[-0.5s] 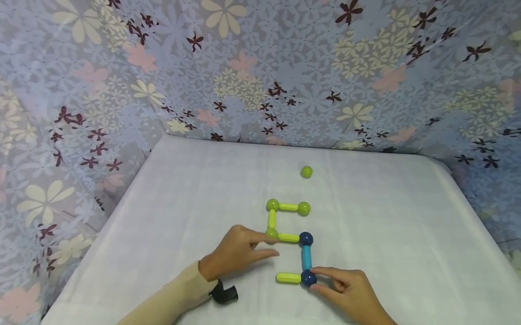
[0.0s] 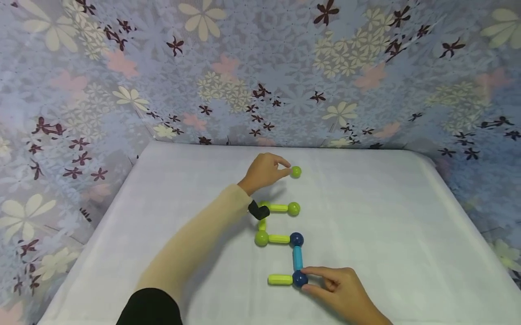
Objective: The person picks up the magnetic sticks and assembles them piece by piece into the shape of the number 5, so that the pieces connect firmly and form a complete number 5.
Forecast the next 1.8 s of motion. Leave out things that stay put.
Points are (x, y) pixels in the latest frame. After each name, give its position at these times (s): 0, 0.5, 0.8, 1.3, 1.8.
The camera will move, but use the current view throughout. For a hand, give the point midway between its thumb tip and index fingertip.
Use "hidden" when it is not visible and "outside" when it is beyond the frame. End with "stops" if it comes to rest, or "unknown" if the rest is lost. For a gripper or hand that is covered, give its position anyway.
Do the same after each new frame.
green magnetic ball: (296, 172) (296, 172) (297, 173) (293, 186) (250, 279)
left hand: (297, 170) (304, 170) (304, 173) (300, 188) (261, 272)

